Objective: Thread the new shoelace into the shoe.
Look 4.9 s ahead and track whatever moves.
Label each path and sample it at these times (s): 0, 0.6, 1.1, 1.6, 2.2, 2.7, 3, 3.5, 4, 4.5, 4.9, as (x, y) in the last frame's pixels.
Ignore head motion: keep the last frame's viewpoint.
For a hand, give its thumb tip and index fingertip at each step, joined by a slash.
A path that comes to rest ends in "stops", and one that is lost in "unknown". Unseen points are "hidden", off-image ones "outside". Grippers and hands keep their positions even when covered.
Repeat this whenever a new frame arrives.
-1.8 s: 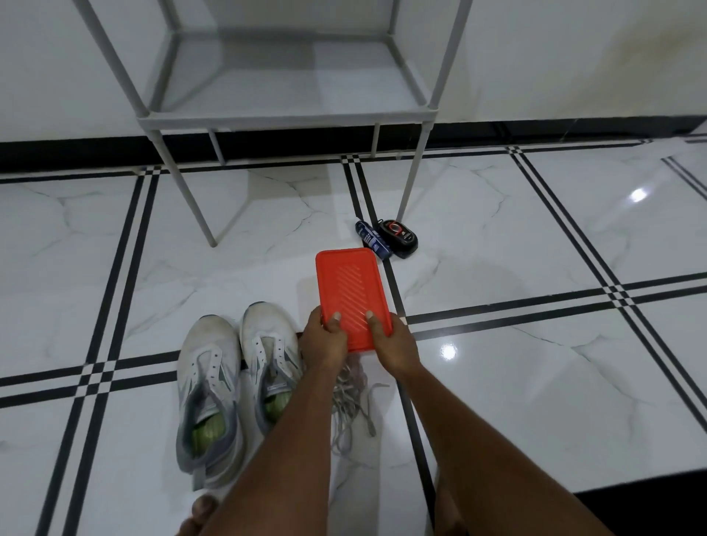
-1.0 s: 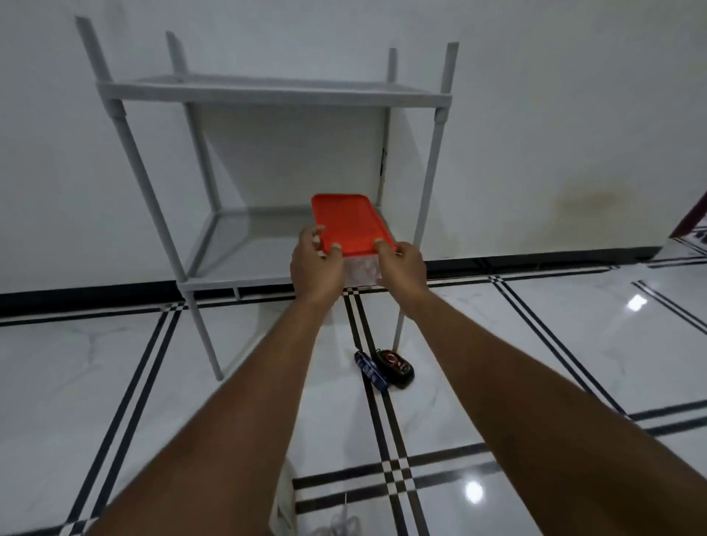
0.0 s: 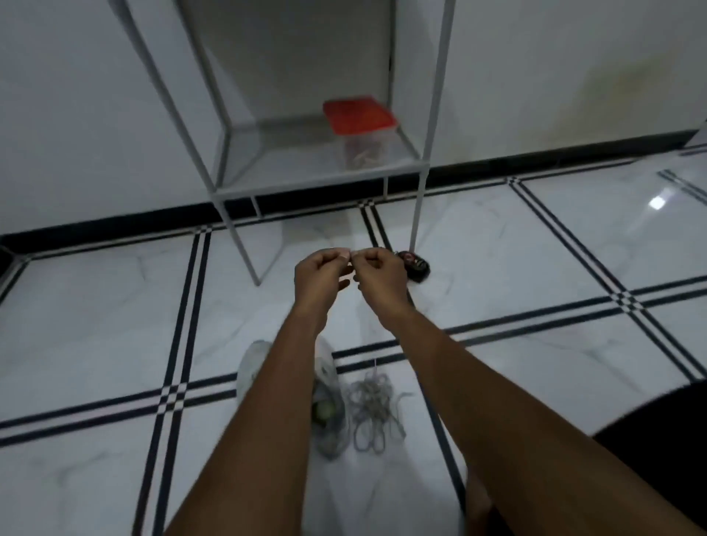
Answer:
white sneaker with green insole: (253, 367) (261, 392) (315, 369) (290, 382) stops
white sneaker with green insole: (327, 400) (313, 376) (377, 361) (366, 357) (357, 374) stops
white shoelace: (373, 409) (373, 409) (373, 409) (424, 391) (433, 367) (429, 352) (431, 339) (431, 306) (424, 292) (393, 305) (394, 400)
white shoelace: (373, 409) (373, 409) (373, 409) (424, 391) (434, 366) (432, 357) (447, 366) (438, 369) stops
left hand: (346, 260)/(350, 258) (296, 397)/(294, 388) (336, 382)/(330, 367) (389, 389)/(378, 365) (426, 364)/(426, 347) (433, 332)/(435, 333) (420, 310)/(423, 317) (404, 284)/(413, 292) (397, 259)/(406, 276) (355, 295)/(351, 317) (346, 311)/(337, 326)
right hand: (353, 258)/(350, 260) (310, 410)/(322, 376) (366, 384)/(380, 360) (424, 391)/(430, 364) (441, 360)/(430, 359) (405, 359)/(417, 335) (434, 328)/(431, 335) (445, 271)/(443, 300) (429, 253)/(435, 270) (436, 302)/(442, 311) (383, 319)/(381, 322)

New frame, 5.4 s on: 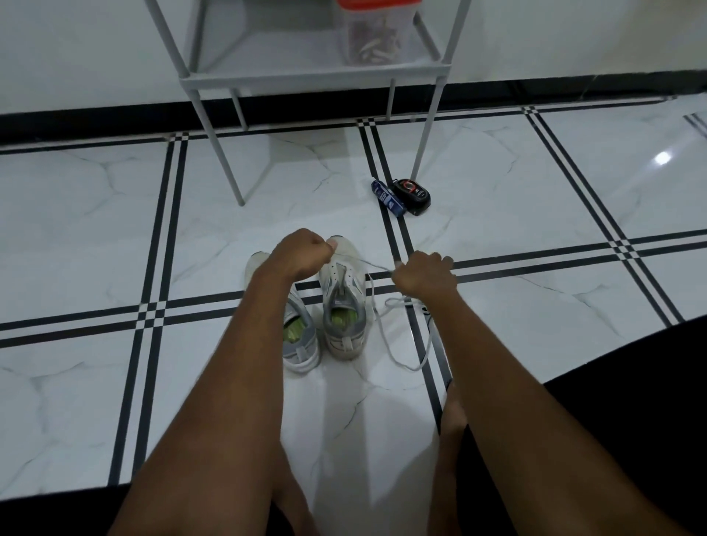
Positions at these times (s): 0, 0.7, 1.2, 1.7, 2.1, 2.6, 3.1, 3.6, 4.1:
white sneaker with green insole: (344, 298) (342, 305) (339, 324) (339, 321) (348, 334) (354, 352) (354, 354) (352, 355) (355, 349)
white shoelace: (378, 298) (384, 320) (384, 317) (390, 325) (394, 344) (396, 353) (395, 355) (394, 356) (379, 303)
left hand: (333, 242)/(323, 265) (344, 314)/(343, 302) (361, 276)/(364, 282) (342, 302)/(328, 304) (352, 320)/(343, 324) (369, 334)/(351, 338) (369, 334)/(359, 328) (371, 335)/(363, 328) (346, 318)/(351, 322)
right hand: (397, 266)/(407, 273) (382, 286)/(378, 292) (374, 268)/(369, 280) (389, 273)/(384, 278) (374, 310)/(370, 314) (376, 322)/(373, 325) (375, 320)/(373, 323) (376, 321)/(375, 325) (352, 345)/(373, 343)

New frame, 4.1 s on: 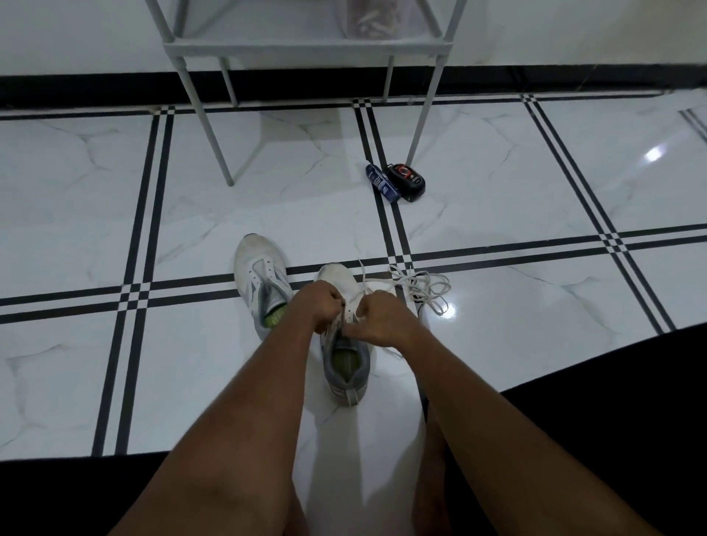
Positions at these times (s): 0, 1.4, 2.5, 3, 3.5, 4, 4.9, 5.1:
white sneaker with green insole: (345, 335) (353, 332) (354, 329) (357, 327) (355, 322) (350, 321) stops
white shoelace: (370, 290) (385, 328) (384, 279) (385, 280) (389, 291) (386, 294) stops
left hand: (336, 304)/(342, 308) (351, 244)/(355, 248) (346, 300)/(347, 296) (334, 293)/(337, 298) (344, 289)/(331, 290) (346, 270)/(331, 272) (287, 226)/(285, 244) (339, 283)/(329, 283)
right hand: (342, 331)/(363, 329) (356, 256)/(356, 249) (354, 300)/(351, 303) (344, 304)/(347, 297) (335, 328)/(360, 322) (327, 334)/(356, 306) stops

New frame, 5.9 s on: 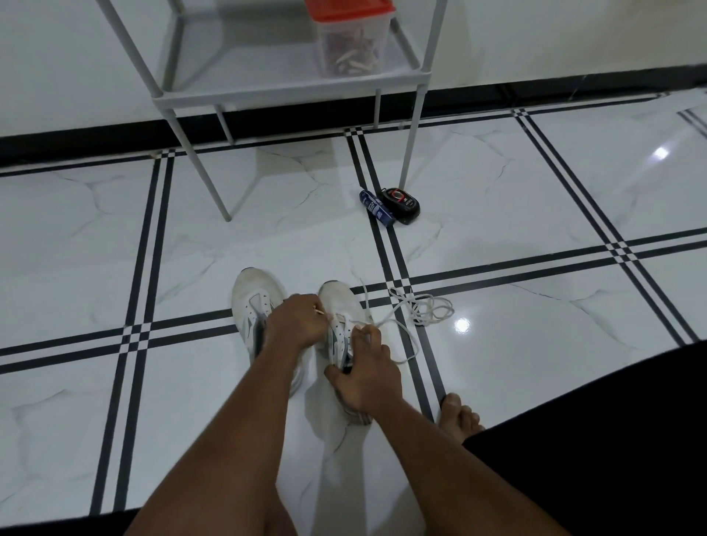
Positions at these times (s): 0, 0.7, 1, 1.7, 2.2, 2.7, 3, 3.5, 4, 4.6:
white sneaker with green insole: (346, 349) (346, 348) (349, 350) (348, 349) (348, 347) (345, 347) (347, 347) (345, 348) (344, 348) (351, 369)
white shoelace: (370, 322) (361, 321) (335, 318) (344, 315) (340, 316) (362, 312) (344, 315) (352, 314) (352, 315) (343, 299)
left hand: (330, 316)/(321, 315) (306, 304)/(303, 282) (339, 320)/(324, 325) (322, 321)/(323, 321) (342, 319)/(333, 325) (344, 328)/(335, 331) (342, 327)/(333, 329) (342, 328)/(332, 330) (342, 326)/(332, 331) (330, 289)/(337, 290)
right hand: (327, 367)/(352, 332) (326, 358)/(352, 332) (364, 310)/(358, 333) (364, 321)/(357, 321) (358, 312)/(359, 328) (393, 292)/(390, 292) (357, 308)/(362, 330) (381, 306)/(370, 317) (383, 307)/(370, 319) (360, 276)/(356, 297)

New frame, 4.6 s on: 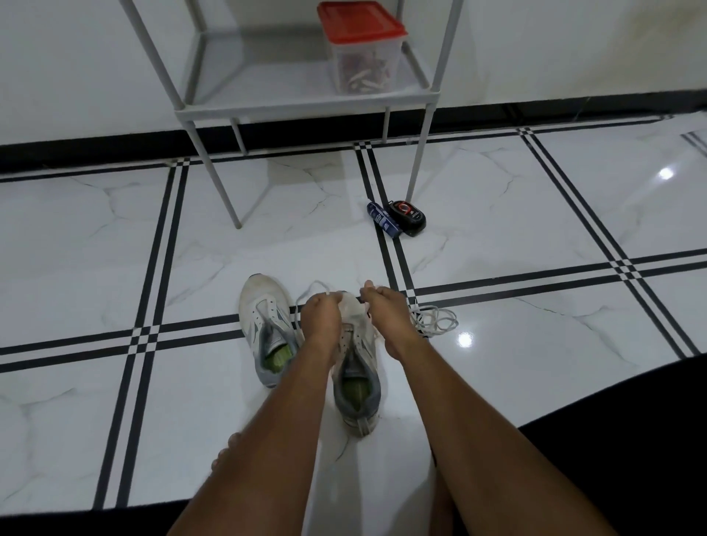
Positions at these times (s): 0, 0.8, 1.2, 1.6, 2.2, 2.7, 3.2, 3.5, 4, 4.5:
white shoelace: (349, 307) (368, 202) (369, 138) (370, 117) (377, 126) (376, 205) (345, 284) stops
left hand: (337, 297)/(344, 299) (337, 45)/(369, 73) outside outside outside (341, 29)/(349, 44) (332, 294)/(326, 297) (351, 344)/(339, 347) (325, 348)/(336, 338) (328, 350)/(344, 341)
right hand: (366, 286)/(362, 306) (403, 92)/(389, 113) outside/(381, 18) outside outside (417, 35)/(411, 32) (373, 283)/(369, 293) (370, 324)/(375, 338) (354, 342)/(351, 347) (354, 340)/(350, 347)

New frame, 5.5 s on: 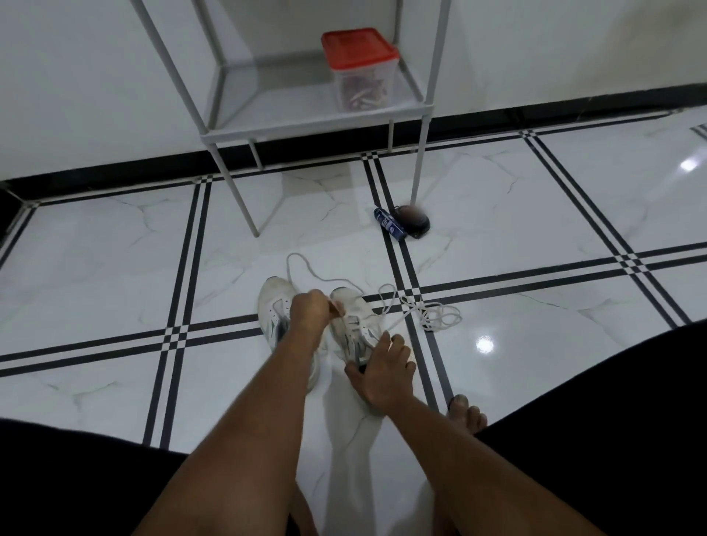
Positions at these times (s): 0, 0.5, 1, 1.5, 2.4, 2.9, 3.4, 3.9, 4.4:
white sneaker with green insole: (359, 343) (359, 345) (354, 346) (351, 355) (355, 368) (360, 356) (366, 350) stops
left hand: (319, 301)/(329, 303) (306, 284)/(315, 296) (313, 286)/(319, 296) (335, 295)/(332, 307) (322, 321)/(315, 321) (358, 336)/(362, 335) (363, 334)/(365, 322) (365, 341)/(363, 325) (368, 339)/(363, 324)
right hand: (348, 363)/(386, 338) (354, 359)/(381, 347) (353, 359)/(380, 346) (352, 362)/(378, 351) (369, 354)/(384, 350) (380, 338)/(381, 351) (384, 338)/(384, 351) stops

